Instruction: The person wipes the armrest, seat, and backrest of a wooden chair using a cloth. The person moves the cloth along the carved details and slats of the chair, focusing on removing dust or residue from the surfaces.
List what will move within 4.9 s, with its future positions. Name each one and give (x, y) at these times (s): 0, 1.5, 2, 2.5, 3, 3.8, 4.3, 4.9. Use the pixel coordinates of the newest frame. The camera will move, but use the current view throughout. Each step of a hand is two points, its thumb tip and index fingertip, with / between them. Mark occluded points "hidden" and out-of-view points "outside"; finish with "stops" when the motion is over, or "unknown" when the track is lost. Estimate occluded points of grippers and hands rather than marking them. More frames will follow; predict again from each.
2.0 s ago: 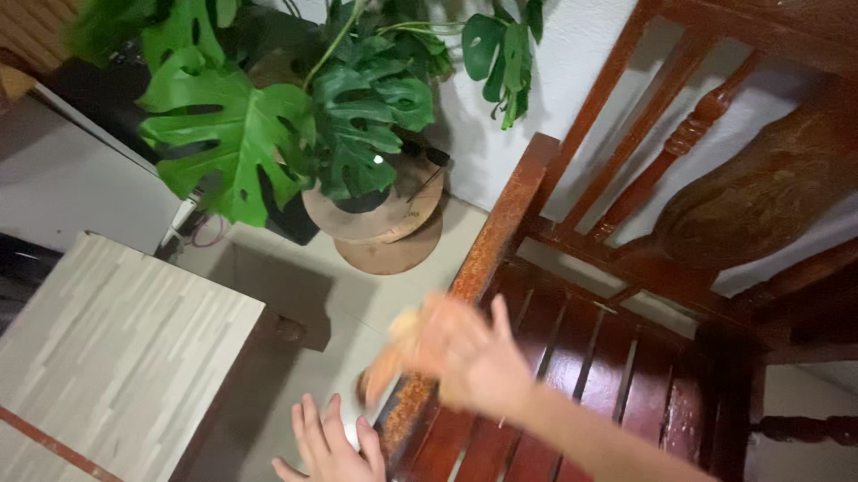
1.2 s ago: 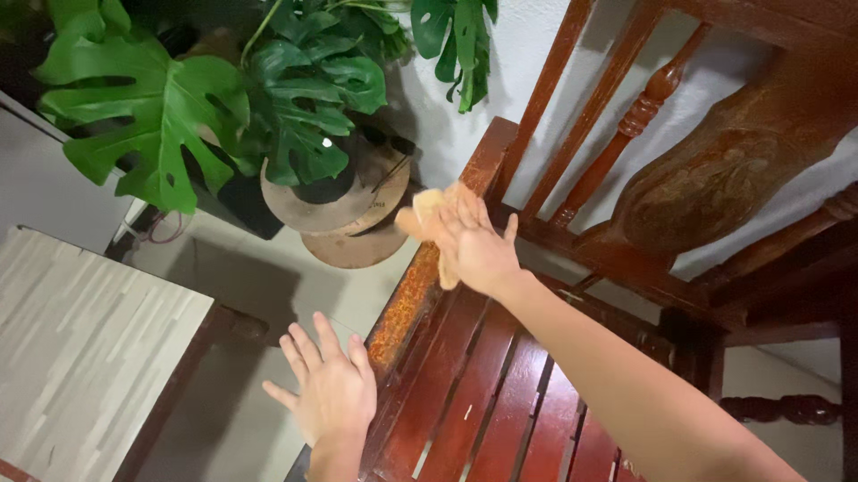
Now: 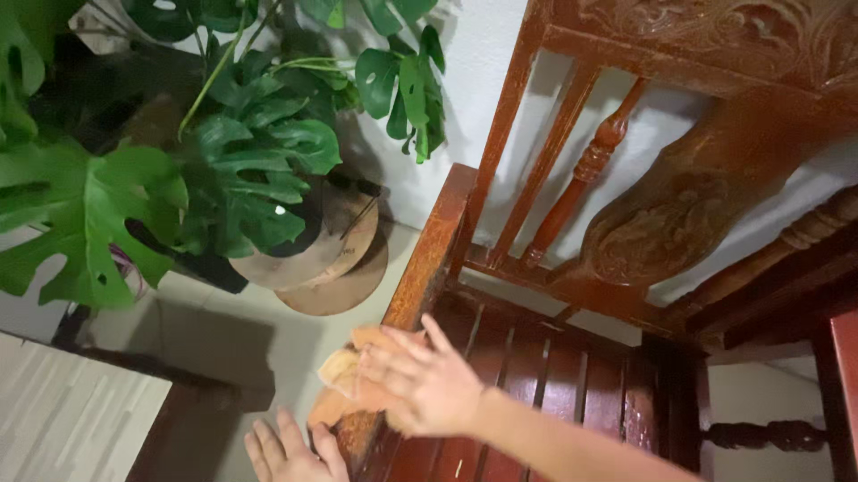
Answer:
orange cloth: (359, 378) (341, 340) outside outside outside (474, 441) (403, 422) (416, 418)
left hand: (320, 427)/(281, 408) (264, 410)/(263, 400) (220, 472)/(256, 456) outside (286, 472)/(310, 477) (351, 372)/(326, 352) (357, 369)/(343, 348) (369, 389)/(372, 362)
right hand: (399, 411)/(361, 361) (340, 354)/(334, 326) outside outside outside (473, 446)/(453, 419) (393, 431)/(382, 405) (412, 438)/(396, 415)

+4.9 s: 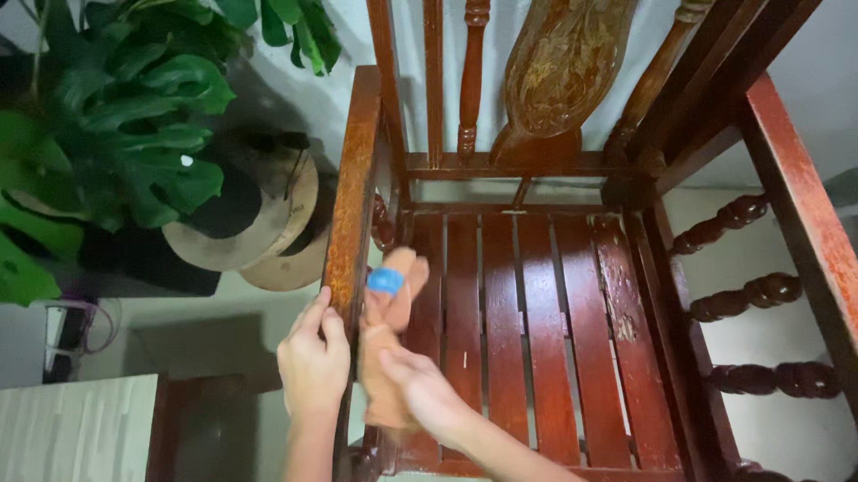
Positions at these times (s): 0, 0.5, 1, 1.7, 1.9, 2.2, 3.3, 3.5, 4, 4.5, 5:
orange cloth: (389, 328) (384, 259) (387, 272) (380, 278) (381, 284) (378, 289) (387, 302) (391, 302) (389, 314) (393, 364) (411, 393)
left hand: (326, 309)/(324, 288) (348, 305)/(327, 277) (343, 306)/(324, 279) (342, 314)/(324, 287) (340, 312)/(323, 286) (340, 307)/(322, 281) (307, 343)/(317, 376) (309, 347)/(316, 380) (354, 371)/(344, 327) stops
right hand: (388, 344)/(370, 336) (376, 274)/(375, 257) (370, 302)/(365, 284) (375, 277)/(363, 291) (375, 322)/(359, 311) (380, 286)/(363, 282) (397, 281)/(381, 279) (395, 274)/(380, 278) (394, 326)/(377, 317) (375, 386)/(370, 351) (415, 390)/(397, 379)

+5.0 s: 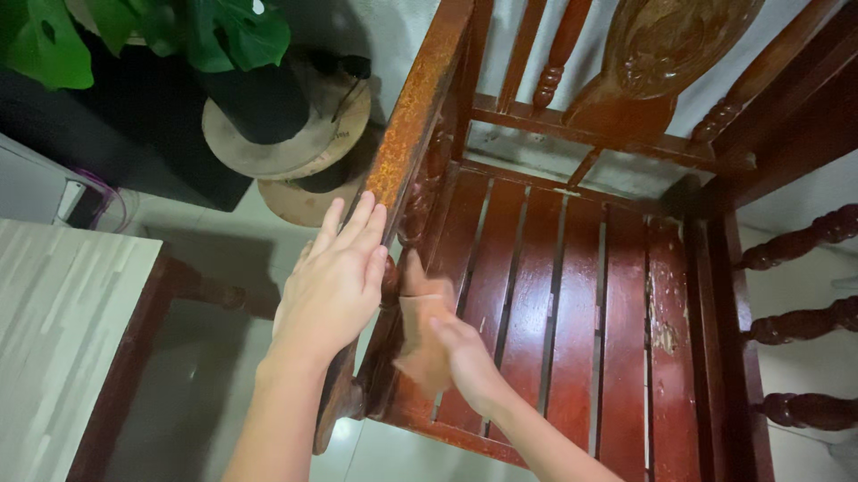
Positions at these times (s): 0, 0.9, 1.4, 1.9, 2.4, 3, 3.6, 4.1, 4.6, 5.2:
orange cloth: (426, 324) (436, 272) (426, 322) (415, 287) (411, 296) (413, 291) (414, 292) (419, 317) (423, 308) (415, 345)
left hand: (379, 251)/(379, 208) (394, 265)/(339, 222) (393, 261)/(346, 230) (391, 261)/(356, 196) (393, 269)/(392, 196) (396, 267)/(411, 206) (387, 281)/(375, 276) (379, 275)/(372, 273) (378, 272)/(374, 269) (381, 268)/(378, 267)
right hand: (432, 320)/(413, 307) (413, 298)/(416, 265) (440, 320)/(430, 315) (433, 267)/(410, 256) (429, 281)/(422, 262) (419, 294)/(415, 260) (412, 296)/(402, 271) (432, 310)/(422, 293) (420, 313)/(420, 282) (424, 325)/(430, 308)

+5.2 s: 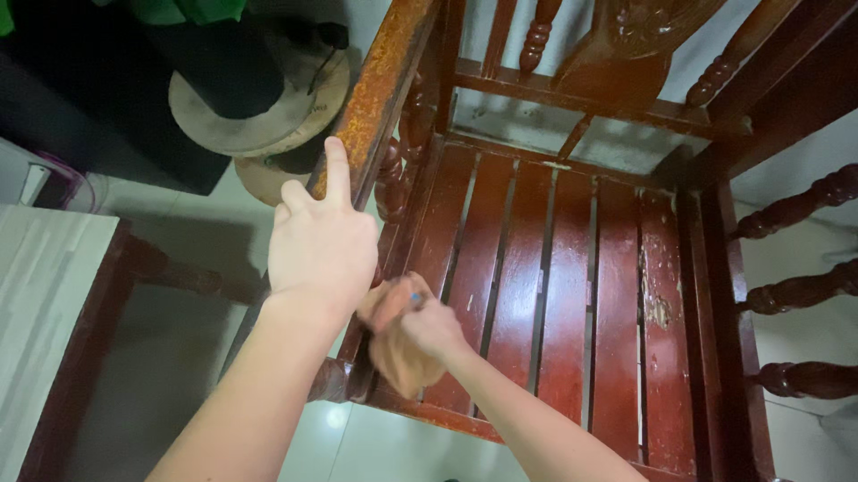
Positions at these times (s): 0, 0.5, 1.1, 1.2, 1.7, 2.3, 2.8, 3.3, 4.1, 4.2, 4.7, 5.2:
orange cloth: (398, 332) (392, 348) (389, 342) (396, 349) (396, 375) (333, 385) (319, 415) (324, 403) (345, 407) (346, 370) (345, 324) (350, 336)
left hand: (349, 244)/(347, 243) (349, 241)/(344, 239) (364, 240)/(373, 166) (355, 254)/(333, 172) (345, 273)/(293, 187) (343, 255)/(288, 179) (338, 251)/(285, 178) (341, 254)/(290, 181) (347, 256)/(298, 188) (345, 253)/(307, 197) (282, 321)/(293, 278) (268, 309)/(288, 276)
right hand: (407, 311)/(414, 294) (388, 343)/(373, 323) (402, 341)/(378, 329) (397, 344)/(370, 322) (419, 361)/(374, 334) (329, 408)/(310, 392) (312, 426)/(292, 425) (334, 394)/(321, 392) (368, 377)/(347, 360) (360, 357)/(344, 334) (346, 309)/(330, 285) (335, 363)/(327, 317)

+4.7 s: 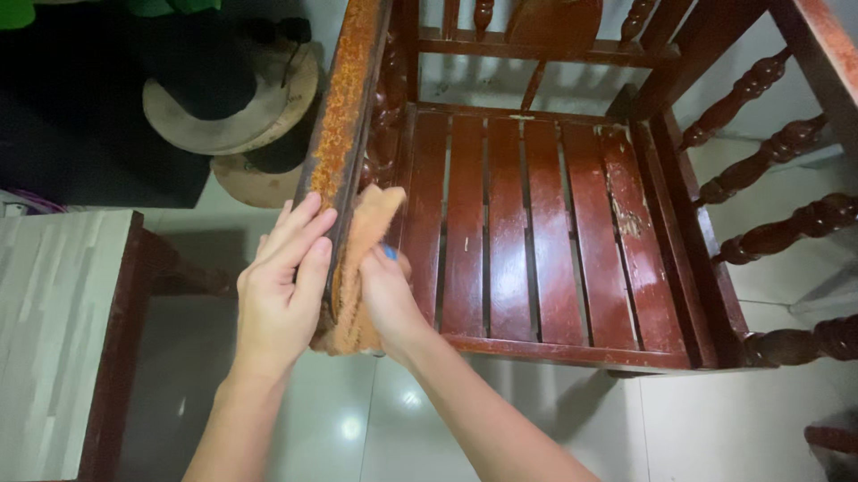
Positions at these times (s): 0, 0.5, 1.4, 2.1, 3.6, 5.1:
orange cloth: (362, 272) (374, 266) (285, 373) (333, 337) (347, 333) (326, 340)
left hand: (324, 246)/(327, 214) (310, 241)/(320, 216) (255, 402)/(283, 352) (354, 329)/(325, 316) (363, 325)/(361, 323) (331, 334)/(319, 302)
right hand: (363, 256)/(344, 244) (366, 286)/(352, 255) (306, 166)/(299, 142) (303, 209)/(286, 204) stops

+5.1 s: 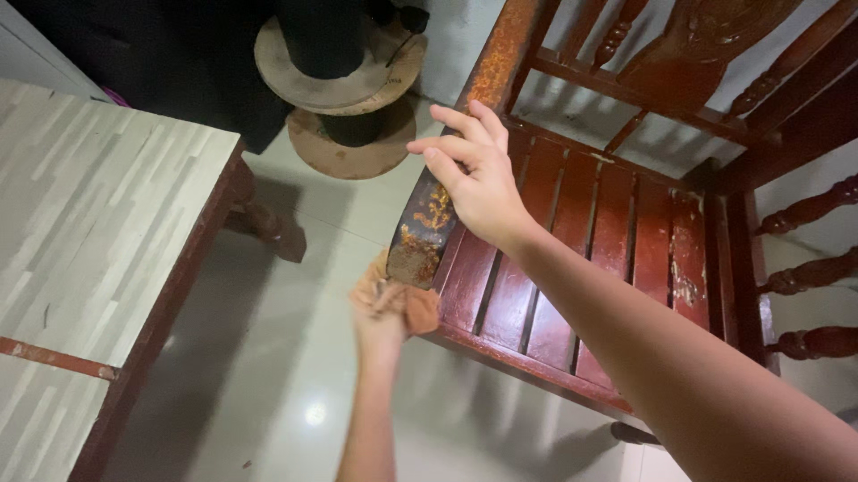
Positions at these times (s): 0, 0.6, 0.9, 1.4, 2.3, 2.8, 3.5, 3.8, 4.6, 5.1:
orange cloth: (393, 297) (378, 328) (393, 317) (389, 324) (371, 196) (610, 101) (520, 120) (478, 103) (501, 77) (578, 76)
left hand: (399, 293)/(396, 258) (403, 326)/(394, 321) (422, 317)/(412, 292) (382, 316)/(375, 309) (410, 206)/(381, 195) (667, 37)/outside (411, 170)/(369, 134) (408, 180)/(376, 129) (396, 201)/(381, 148) (441, 150)/(434, 125)
right hand: (428, 158)/(414, 149) (431, 157)/(417, 149) (429, 159)/(415, 150) (429, 156)/(414, 146) (446, 155)/(429, 132) (690, 107)/(632, 29) (468, 123)/(478, 97) (453, 82)/(470, 49) (476, 147)/(506, 85) (580, 73)/(565, 61)

